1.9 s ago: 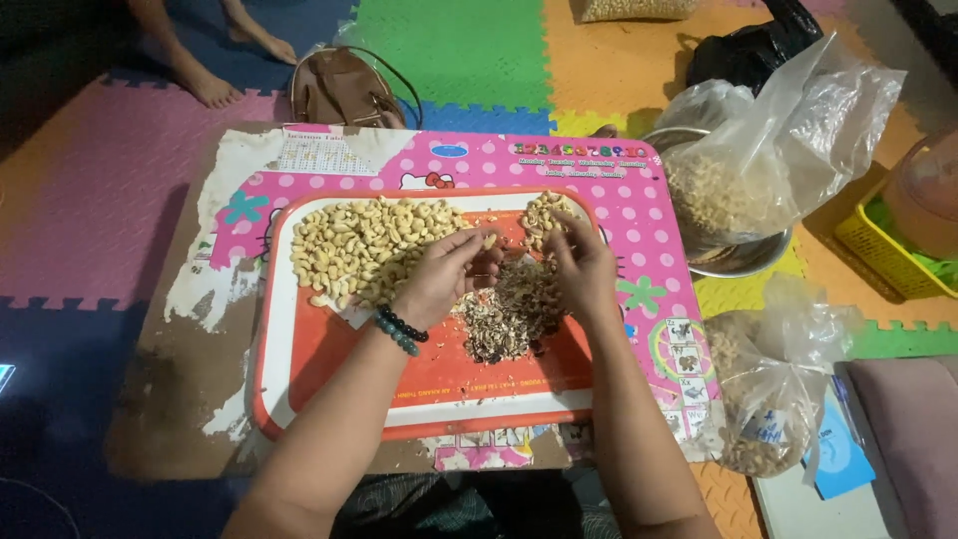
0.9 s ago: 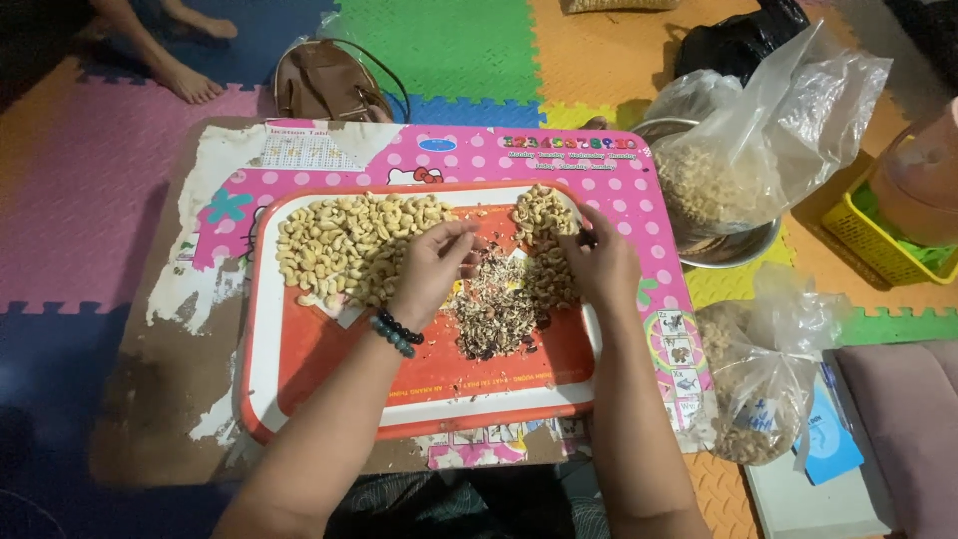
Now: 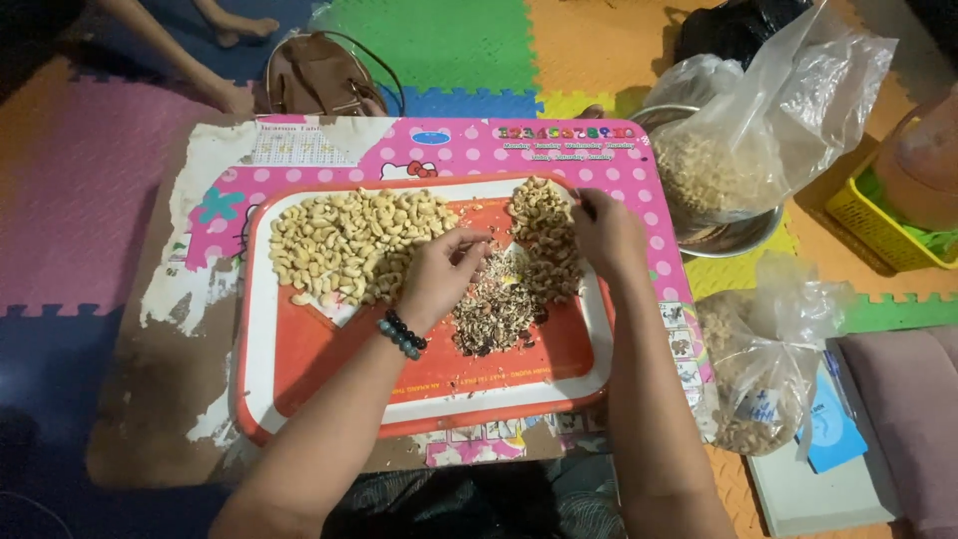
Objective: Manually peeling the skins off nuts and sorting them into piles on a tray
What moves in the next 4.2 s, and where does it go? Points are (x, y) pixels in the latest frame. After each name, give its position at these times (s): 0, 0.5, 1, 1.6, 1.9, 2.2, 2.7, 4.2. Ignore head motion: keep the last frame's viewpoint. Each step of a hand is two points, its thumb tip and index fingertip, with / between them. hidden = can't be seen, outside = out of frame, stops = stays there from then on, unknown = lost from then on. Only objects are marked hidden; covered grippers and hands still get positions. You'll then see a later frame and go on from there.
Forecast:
small dark-handled knife: (585, 207) (550, 211) (539, 237) hidden hidden hidden hidden hidden
right hand: (575, 217)/(574, 198) (539, 226)/(543, 205) (527, 252)/(530, 225) (502, 265)/(495, 223) (528, 221)/(521, 196) (495, 244)/(491, 221) (495, 246)/(493, 226) (503, 243)/(497, 226)

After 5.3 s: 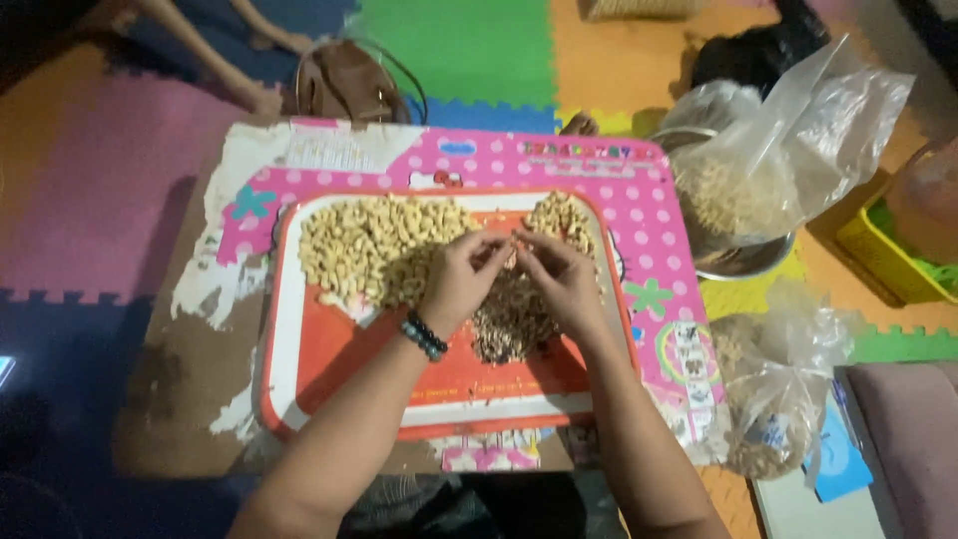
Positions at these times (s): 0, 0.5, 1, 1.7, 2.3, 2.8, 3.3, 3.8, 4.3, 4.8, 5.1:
left hand: (510, 248)/(507, 238) (508, 247)/(506, 239) (507, 247)/(506, 238) (505, 250)/(508, 238) (506, 254)/(506, 242) (495, 246)/(497, 234) (484, 249)/(488, 235) (493, 257)/(500, 242) (517, 257)/(518, 238) (499, 243)/(502, 233) (501, 245)/(504, 233)
right hand: (520, 257)/(520, 234) (518, 252)/(516, 233) (518, 255)/(518, 231) (525, 252)/(519, 236) (528, 253)/(520, 239) (578, 228)/(582, 204) (549, 247)/(554, 222) (539, 257)/(540, 222) (527, 251)/(544, 211) (523, 259)/(519, 232) (522, 257)/(516, 235)

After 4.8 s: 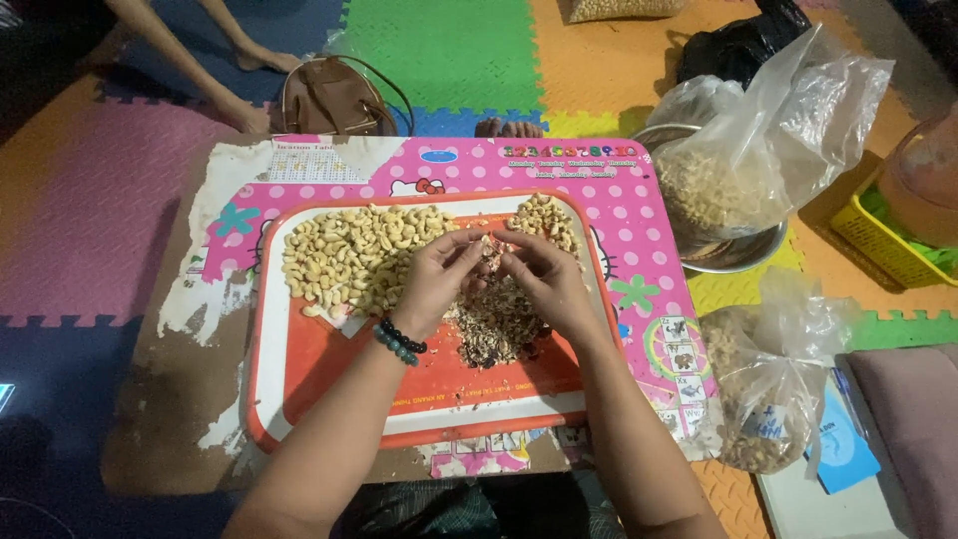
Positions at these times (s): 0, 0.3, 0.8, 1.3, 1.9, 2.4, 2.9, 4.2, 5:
left hand: (479, 243)/(483, 233) (481, 244)/(484, 233) (485, 248)/(481, 240) (489, 248)/(484, 240) (474, 246)/(479, 238) (474, 245)/(481, 239) (481, 249)/(483, 233) (488, 249)/(484, 239) (491, 258)/(482, 241)

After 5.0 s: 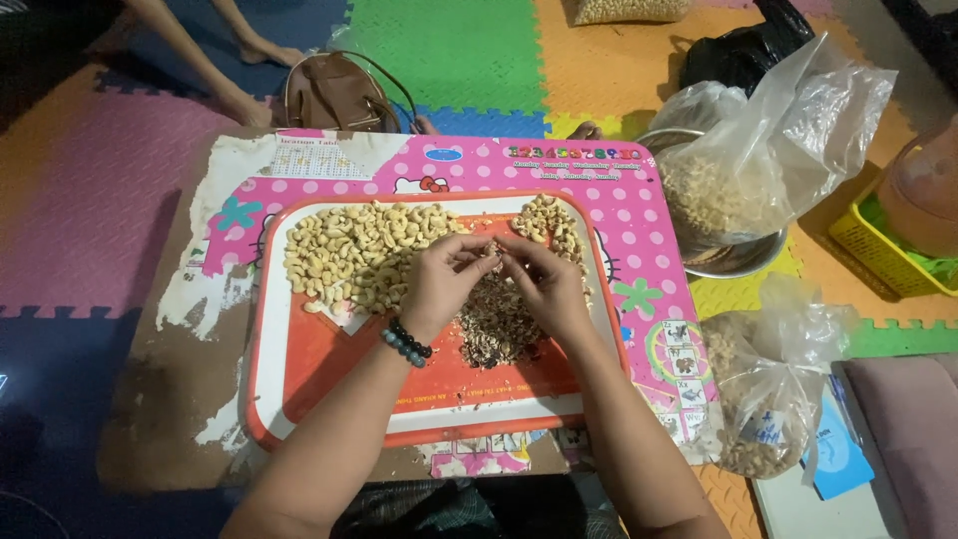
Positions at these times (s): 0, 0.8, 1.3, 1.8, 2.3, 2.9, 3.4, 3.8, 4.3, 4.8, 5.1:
left hand: (495, 258)/(486, 241) (491, 260)/(488, 241) (486, 258)/(490, 239) (490, 257)/(492, 239) (491, 251)/(487, 230) (491, 251)/(487, 233) (490, 253)/(484, 234) (487, 256)/(486, 237) (448, 244)/(446, 214) (488, 257)/(490, 241) (489, 244)/(493, 239)
right hand: (504, 259)/(499, 238) (511, 262)/(504, 244) (502, 261)/(499, 240) (510, 260)/(499, 249) (499, 260)/(498, 240) (500, 256)/(498, 234) (505, 253)/(498, 239) (499, 268)/(495, 250) (535, 248)/(545, 218) (503, 255)/(514, 209) (497, 262)/(521, 205)

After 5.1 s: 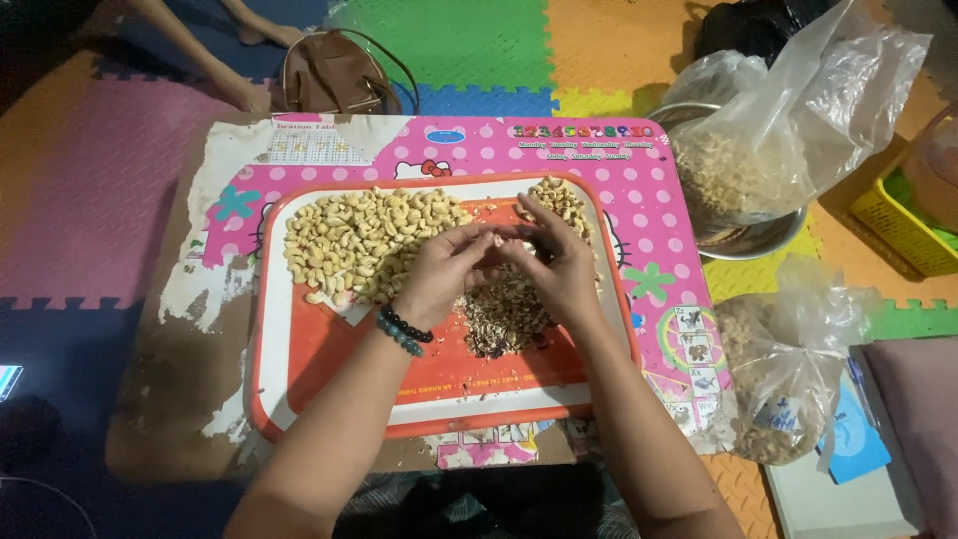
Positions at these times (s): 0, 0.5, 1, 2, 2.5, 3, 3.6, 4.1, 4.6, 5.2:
right hand: (499, 252)/(522, 192) (505, 247)/(500, 226) (504, 252)/(501, 229) (507, 254)/(499, 239) (501, 249)/(495, 241) (502, 248)/(501, 230) (505, 251)/(496, 236) (502, 248)/(502, 223) (503, 249)/(500, 224) (505, 255)/(498, 236)

